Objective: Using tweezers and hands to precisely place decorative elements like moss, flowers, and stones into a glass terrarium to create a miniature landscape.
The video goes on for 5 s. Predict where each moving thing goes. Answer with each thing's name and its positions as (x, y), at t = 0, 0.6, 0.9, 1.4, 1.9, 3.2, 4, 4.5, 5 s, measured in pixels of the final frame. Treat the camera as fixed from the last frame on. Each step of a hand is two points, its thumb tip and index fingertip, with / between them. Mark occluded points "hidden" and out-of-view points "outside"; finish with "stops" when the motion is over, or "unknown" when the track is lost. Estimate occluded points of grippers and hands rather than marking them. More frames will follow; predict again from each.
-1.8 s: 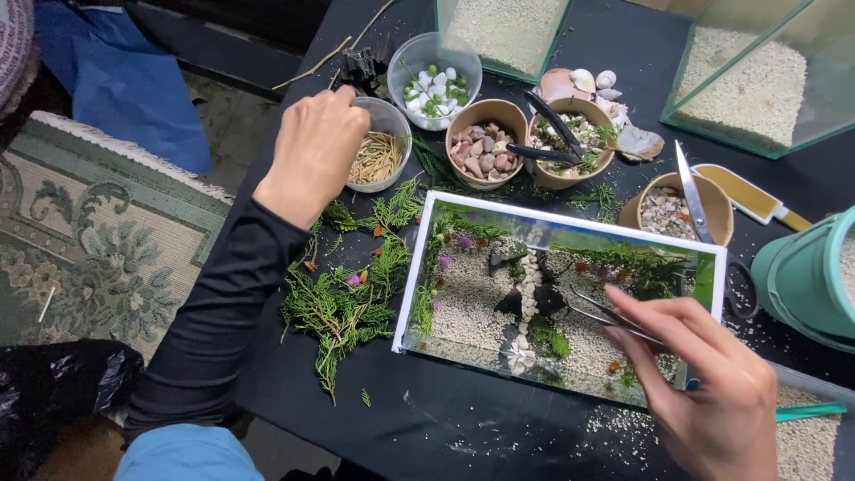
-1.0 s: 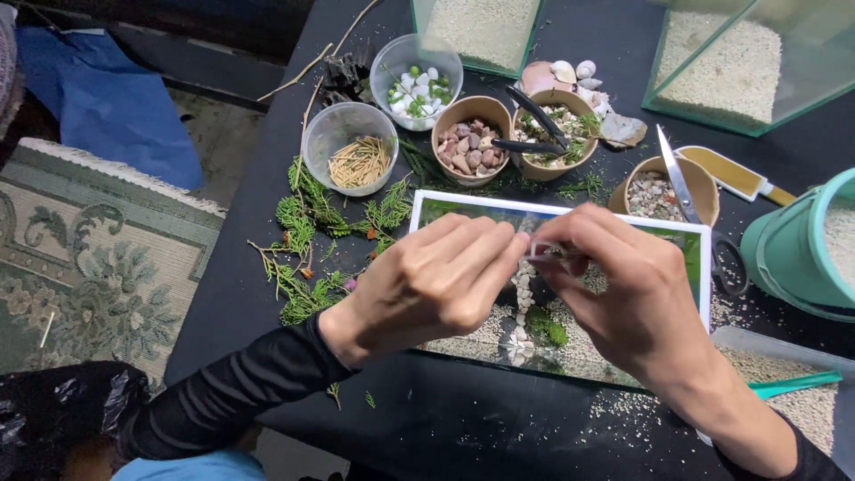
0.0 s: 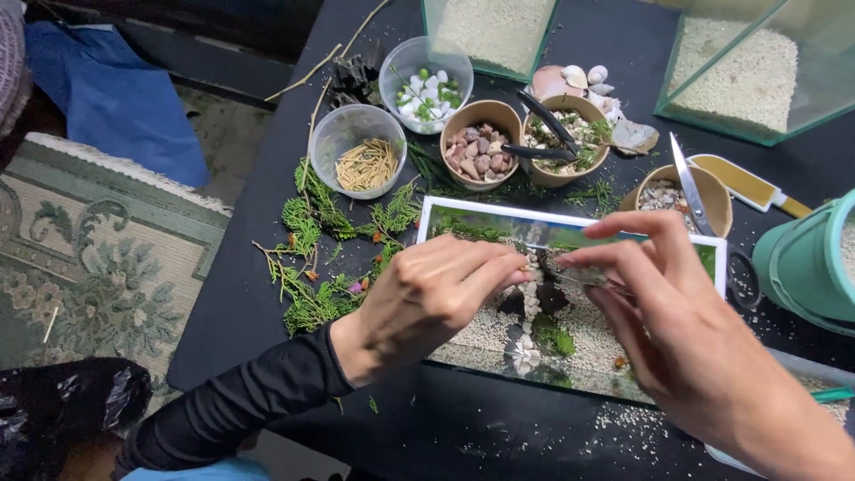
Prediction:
metal tweezers: (601, 283) (564, 282) (547, 278) hidden hidden hidden hidden hidden (585, 300)
left hand: (526, 283)/(519, 264) (517, 279)/(514, 264) (524, 279)/(508, 242) (489, 234)/(488, 207) (489, 233)/(488, 209) (489, 232)/(490, 210) (491, 232)/(489, 210) (488, 232)/(489, 210) (409, 155)/(391, 122)
right hand: (602, 293)/(571, 259) (585, 305)/(558, 270) (568, 298)/(552, 276) (562, 280)/(530, 272) (535, 272)/(530, 274) (518, 272)/(523, 272) (522, 281)/(523, 279) (520, 276)/(522, 279) (566, 310)/(551, 276)

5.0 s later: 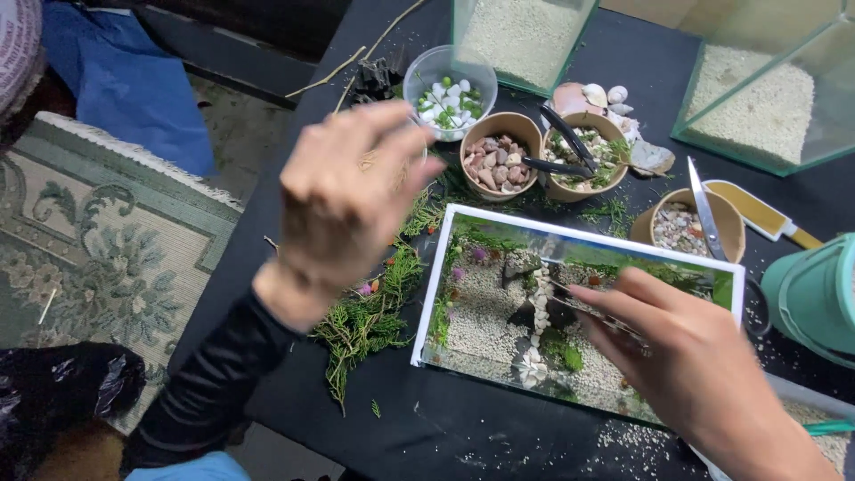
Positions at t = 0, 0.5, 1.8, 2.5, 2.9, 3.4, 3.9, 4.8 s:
metal tweezers: (604, 318) (620, 348) (635, 318) (609, 308) (579, 290) hidden hidden hidden
left hand: (440, 162)/(425, 129) (355, 150)/(367, 156) (491, 202)/(496, 202) (522, 269)/(568, 252) (533, 272)/(563, 240) (506, 247)/(537, 226) (508, 245)/(531, 227) (512, 249)/(532, 231)
right hand: (583, 327)/(570, 291) (602, 357)/(589, 312) (628, 334)/(615, 299) (586, 319)/(575, 286) (585, 308)/(570, 281) (545, 286)/(558, 292) (544, 282)/(546, 285) (528, 288)/(537, 287)

